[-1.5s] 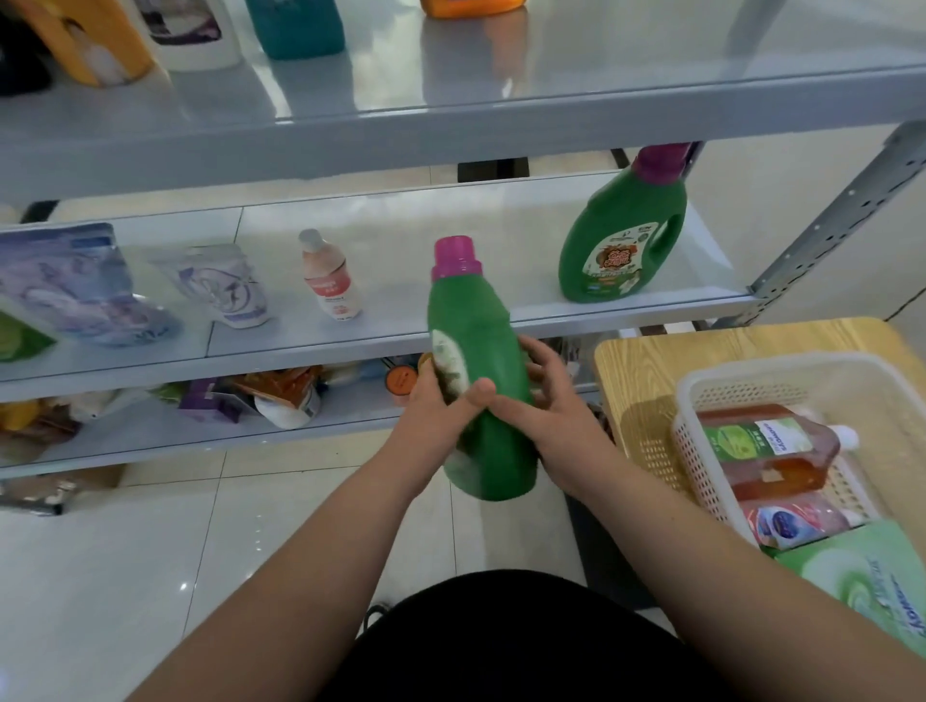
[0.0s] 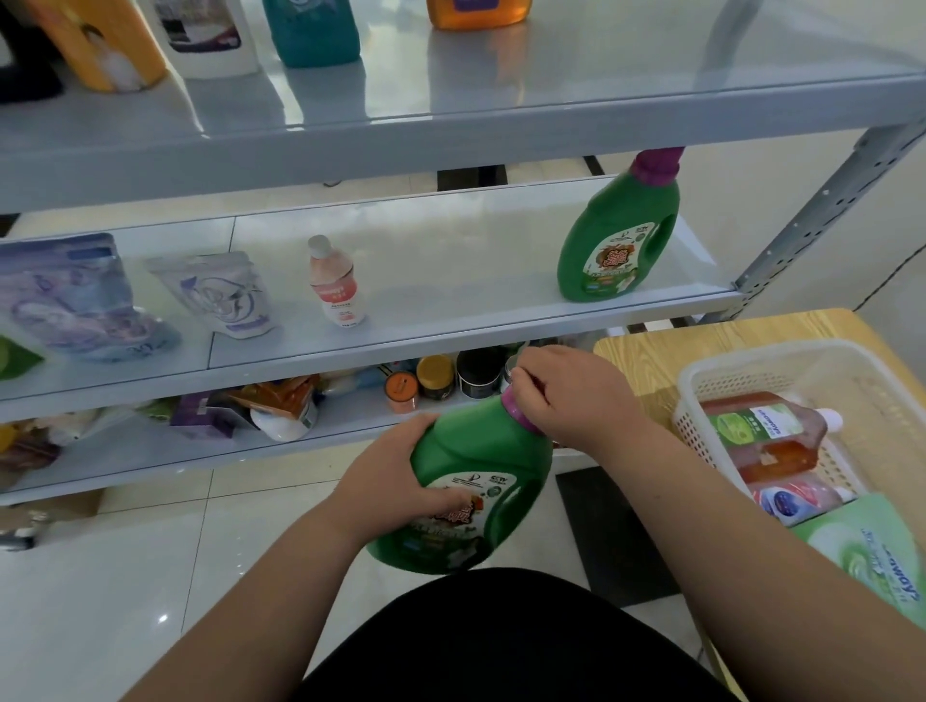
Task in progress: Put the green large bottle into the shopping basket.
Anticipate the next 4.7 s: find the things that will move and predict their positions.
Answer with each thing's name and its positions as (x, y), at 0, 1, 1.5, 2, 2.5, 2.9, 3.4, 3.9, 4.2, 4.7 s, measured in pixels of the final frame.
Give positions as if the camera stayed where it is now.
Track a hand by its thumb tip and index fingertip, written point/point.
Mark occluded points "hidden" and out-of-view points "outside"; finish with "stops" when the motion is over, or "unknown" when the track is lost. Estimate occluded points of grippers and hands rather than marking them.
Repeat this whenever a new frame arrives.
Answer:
large green detergent bottle: (466, 482) (454, 445) (456, 437) (461, 433) (453, 446) (453, 452) (505, 438) (537, 406) (530, 353) (487, 269)
pink bottle cap: (521, 407) (514, 373) (541, 352) (549, 344) (529, 379) (534, 386) (588, 376) (598, 304) (560, 240) (498, 195)
left hand: (470, 494)/(451, 419) (458, 478)/(426, 405) (455, 477)/(430, 402) (456, 473)/(433, 399) (451, 473)/(430, 396) (454, 473)/(431, 398) (501, 464)/(475, 391) (548, 421)/(498, 367) (534, 357)/(480, 327) (477, 272)/(454, 239)
right hand: (518, 369)/(528, 388) (512, 385)/(497, 334) (547, 370)/(532, 321) (556, 361)/(541, 315) (532, 402)/(509, 353) (525, 400)/(513, 375) (564, 383)/(560, 374) (612, 333)/(591, 338) (563, 346)/(558, 331) (533, 260)/(529, 246)

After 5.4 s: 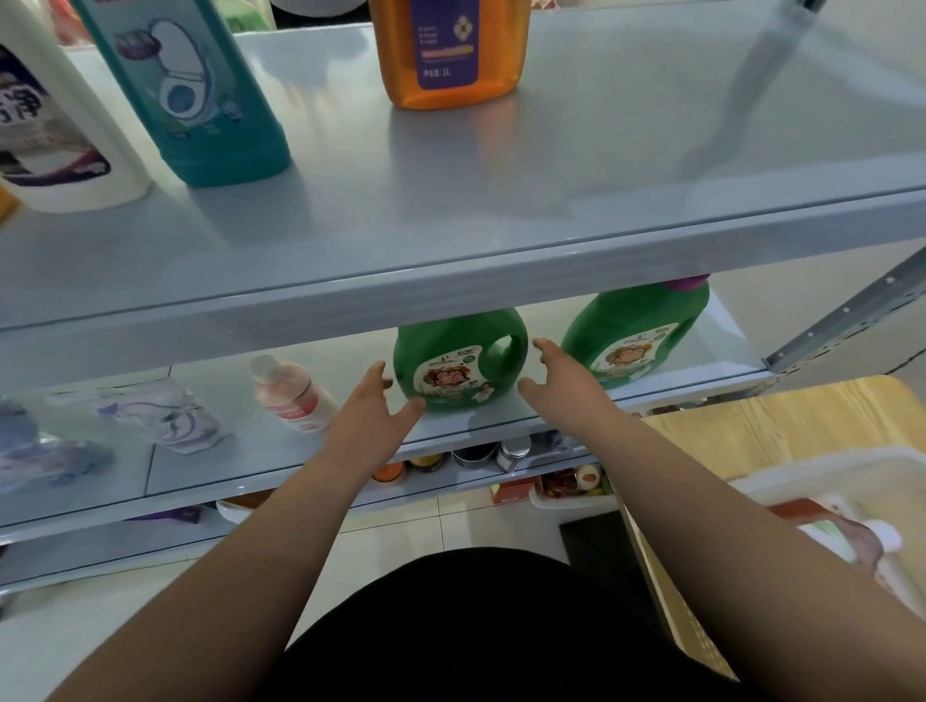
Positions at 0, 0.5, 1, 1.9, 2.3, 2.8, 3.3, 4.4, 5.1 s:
large green detergent bottle: (637, 330) (637, 330) (637, 330) (673, 429) (702, 481) (697, 602) (571, 585) (491, 644) (528, 613)
pink bottle cap: (689, 282) (689, 282) (689, 282) (736, 296) (772, 369) (744, 522) (609, 499) (472, 578) (636, 609)
left hand: (421, 396)/(380, 363) (561, 491)/(542, 451) (625, 374)/(579, 297) (686, 398)/(639, 371) (749, 505)/(642, 415) (707, 561)/(739, 601) (506, 653)/(515, 618) (403, 656)/(452, 634) (513, 694)/(465, 590)
right hand: (522, 378)/(533, 336) (634, 488)/(627, 471) (696, 496)/(680, 476) (745, 439)/(728, 432) (769, 510)/(753, 480) (741, 576)/(697, 580) (616, 621)/(619, 561) (548, 640)/(560, 587) (615, 567)/(603, 515)

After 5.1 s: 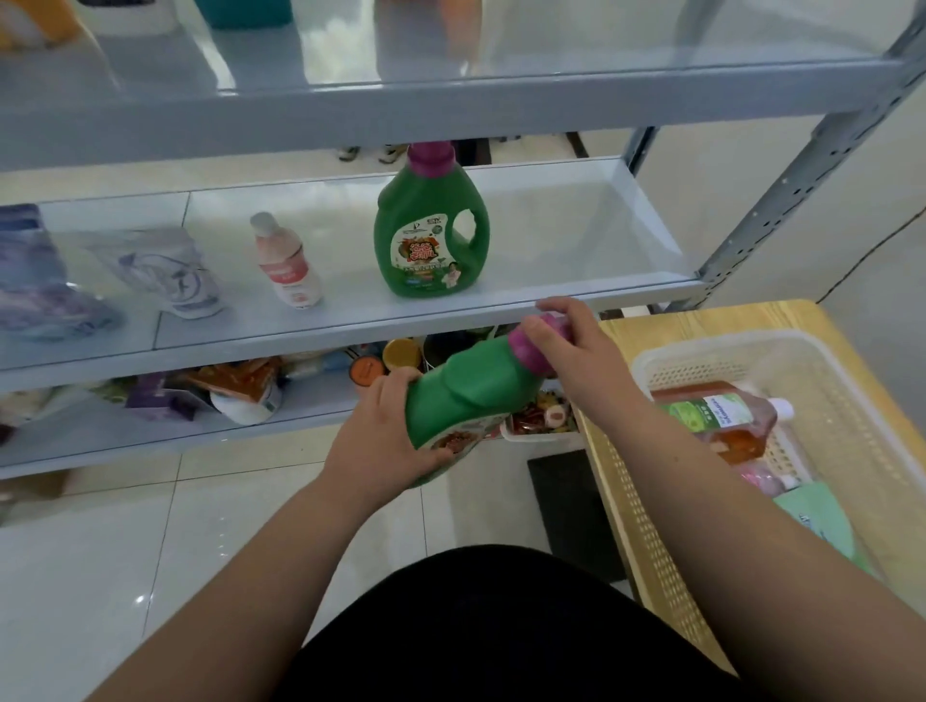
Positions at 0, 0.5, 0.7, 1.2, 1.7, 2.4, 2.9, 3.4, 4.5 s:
large green detergent bottle: (470, 398) (445, 430) (426, 454) (412, 437) (433, 429) (434, 419) (419, 422) (410, 427) (427, 410)
pink bottle cap: (538, 342) (519, 370) (502, 383) (491, 376) (513, 379) (529, 368) (497, 385) (490, 379) (463, 283)
left hand: (455, 455)/(421, 378) (418, 480)/(403, 387) (404, 500)/(397, 407) (390, 489)/(371, 403) (411, 481)/(392, 397) (411, 470)/(393, 392) (386, 464)/(379, 390) (379, 467)/(370, 388) (368, 373)/(370, 350)
right hand: (527, 321)/(529, 313) (511, 342)/(522, 363) (487, 362)/(490, 366) (481, 375)/(479, 340) (512, 371)/(497, 338) (544, 383)/(525, 341) (497, 394)/(485, 355) (482, 383)/(477, 354) (489, 392)/(482, 381)

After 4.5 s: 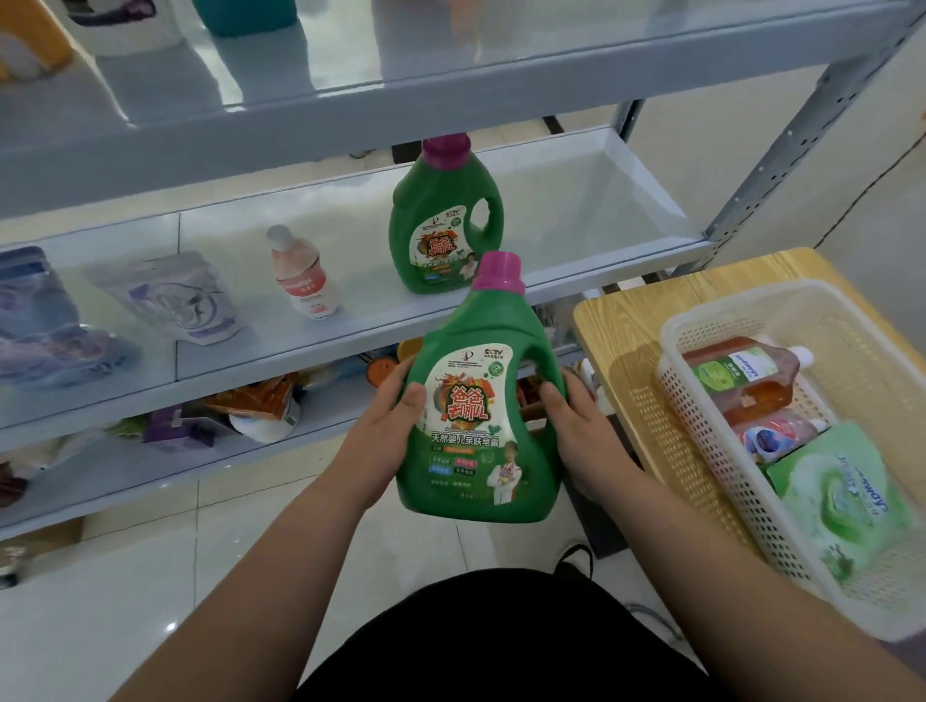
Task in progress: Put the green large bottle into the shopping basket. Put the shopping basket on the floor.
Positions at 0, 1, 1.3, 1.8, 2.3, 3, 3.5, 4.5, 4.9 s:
large green detergent bottle: (477, 405) (805, 383) (766, 375) (764, 386) (760, 385) (747, 404) (637, 458) (354, 656) outside
pink bottle cap: (498, 274) outside (874, 337) (854, 348) (857, 352) (833, 341) (665, 354) (255, 584) outside
white plastic shopping basket: (803, 441) (803, 441) (803, 441) (803, 441) (805, 431) (821, 446) (717, 459) (384, 573) (309, 654)
left hand: (422, 377)/(422, 354) (800, 335)/(803, 319) (756, 350)/(756, 326) (759, 377)/(797, 356) (749, 311)/(738, 306) (702, 331)/(696, 332) (559, 437)/(574, 435) outside outside
right hand: (542, 380)/(530, 369) (864, 398)/(894, 399) (808, 382)/(852, 392) (786, 388)/(824, 388) outside outside (887, 497)/(890, 462) (474, 442)/(446, 421) (358, 502)/(321, 503)

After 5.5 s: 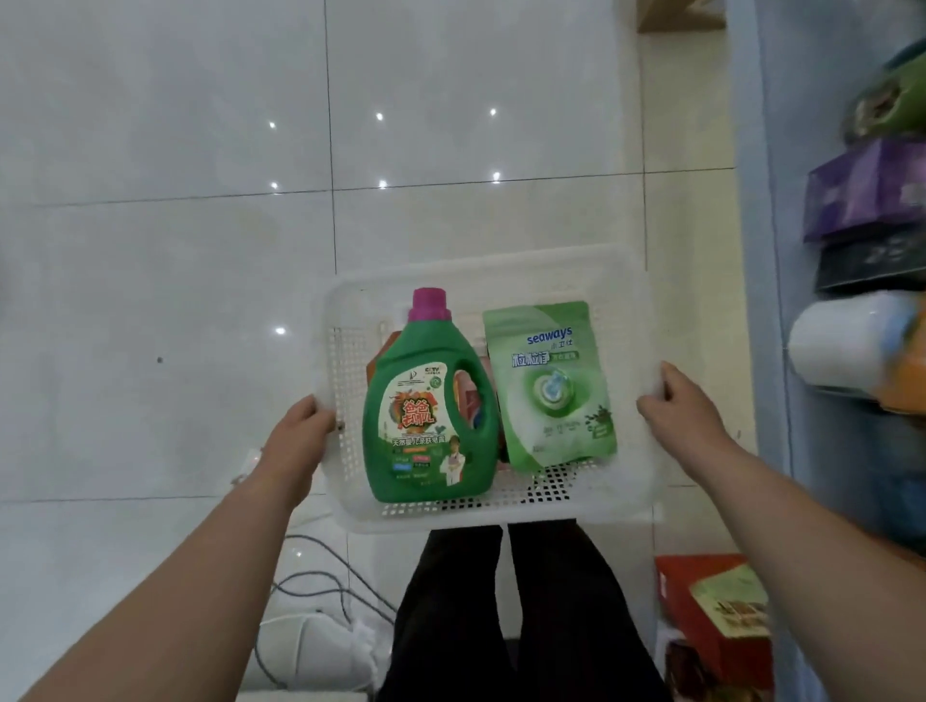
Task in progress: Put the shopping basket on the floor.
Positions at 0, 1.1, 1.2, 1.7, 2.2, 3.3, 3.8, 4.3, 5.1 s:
large green detergent bottle: (428, 411) (447, 353) (447, 353) (440, 327) (454, 328) (449, 135) (471, 52) (523, 25) (623, 114)
pink bottle cap: (428, 304) (450, 292) (450, 292) (497, 297) (516, 321) (509, 140) (526, 64) (570, 56) (627, 173)
white plastic shopping basket: (489, 388) (480, 341) (480, 341) (467, 349) (470, 354) (458, 169) (472, 86) (514, 56) (592, 131)
left hand: (336, 422)/(347, 409) (388, 377)/(366, 386) (401, 407)/(404, 421) (404, 346)/(381, 345) (422, 427)/(403, 416) (401, 215)/(387, 209) (401, 113)/(389, 109) (426, 57)/(423, 50) (506, 69)/(514, 63)
right hand: (642, 402)/(638, 386) (559, 327)/(577, 292) (554, 297)/(560, 259) (565, 380)/(564, 382) (548, 421)/(543, 420) (503, 227)/(530, 230) (512, 158)/(519, 157) (520, 145)/(535, 150) (520, 206)/(551, 219)

